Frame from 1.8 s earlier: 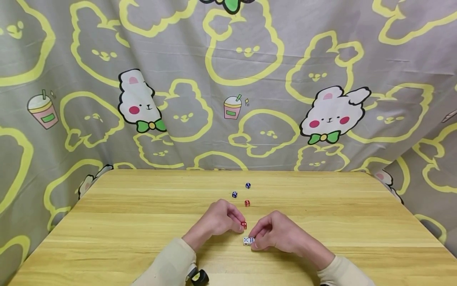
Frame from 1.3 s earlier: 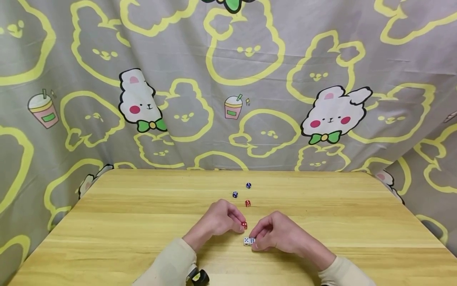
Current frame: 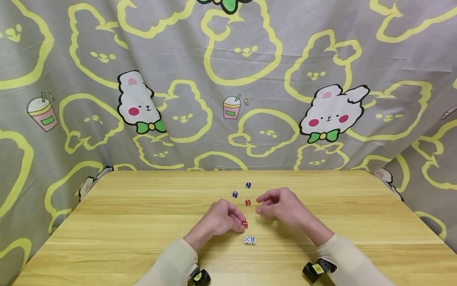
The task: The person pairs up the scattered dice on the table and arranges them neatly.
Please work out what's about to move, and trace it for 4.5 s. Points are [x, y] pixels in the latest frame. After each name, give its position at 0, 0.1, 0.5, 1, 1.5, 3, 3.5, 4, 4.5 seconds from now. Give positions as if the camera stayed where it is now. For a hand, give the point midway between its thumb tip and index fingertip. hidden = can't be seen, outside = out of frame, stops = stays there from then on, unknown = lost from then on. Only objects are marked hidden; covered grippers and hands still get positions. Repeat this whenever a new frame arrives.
red die: [248, 203] [248, 203] [248, 203] [248, 203] [247, 203] [247, 202] [250, 204] [252, 209] [254, 214]
right hand: [257, 208] [257, 205] [252, 202] [250, 203] [249, 204] [249, 205] [251, 207] [252, 213] [255, 219]

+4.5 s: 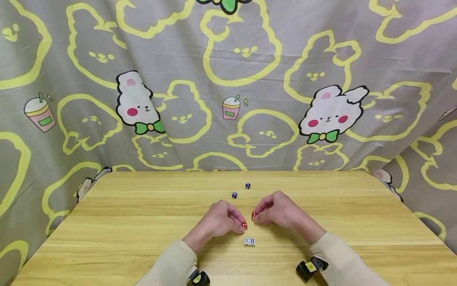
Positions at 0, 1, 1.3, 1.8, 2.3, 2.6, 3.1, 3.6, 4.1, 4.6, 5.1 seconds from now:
red die: [253, 215] [252, 226] stops
right hand: [254, 220] [254, 231] stops

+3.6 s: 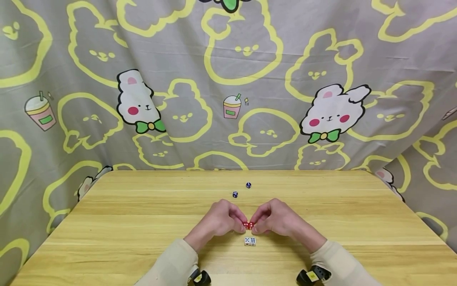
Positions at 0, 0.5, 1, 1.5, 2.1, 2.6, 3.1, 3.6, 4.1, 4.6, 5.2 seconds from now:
left hand: [246, 230] [246, 230] [246, 230] [246, 230] [246, 230] [245, 228] [241, 217] [236, 195] [232, 189] [235, 195] [237, 197]

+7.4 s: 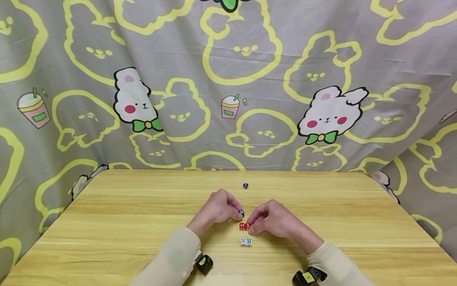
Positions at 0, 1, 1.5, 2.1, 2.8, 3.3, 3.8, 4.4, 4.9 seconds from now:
right hand: [249, 231] [249, 231] [249, 231] [249, 230] [248, 224] [253, 203] [250, 192] [249, 190] [247, 190]

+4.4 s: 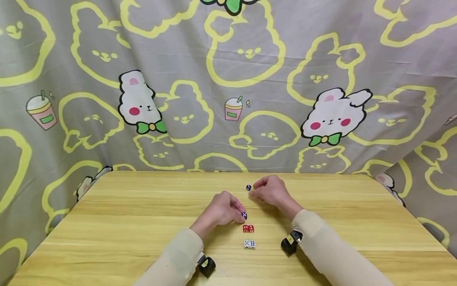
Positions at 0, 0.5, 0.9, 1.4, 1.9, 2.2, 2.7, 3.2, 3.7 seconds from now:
blue die: [248, 188] [248, 188] [248, 188] [248, 187] [249, 187] [249, 187] [250, 192] [250, 203] hidden
right hand: [252, 192] [250, 192] [249, 191] [249, 190] [249, 190] [250, 191] [250, 195] [250, 206] unknown

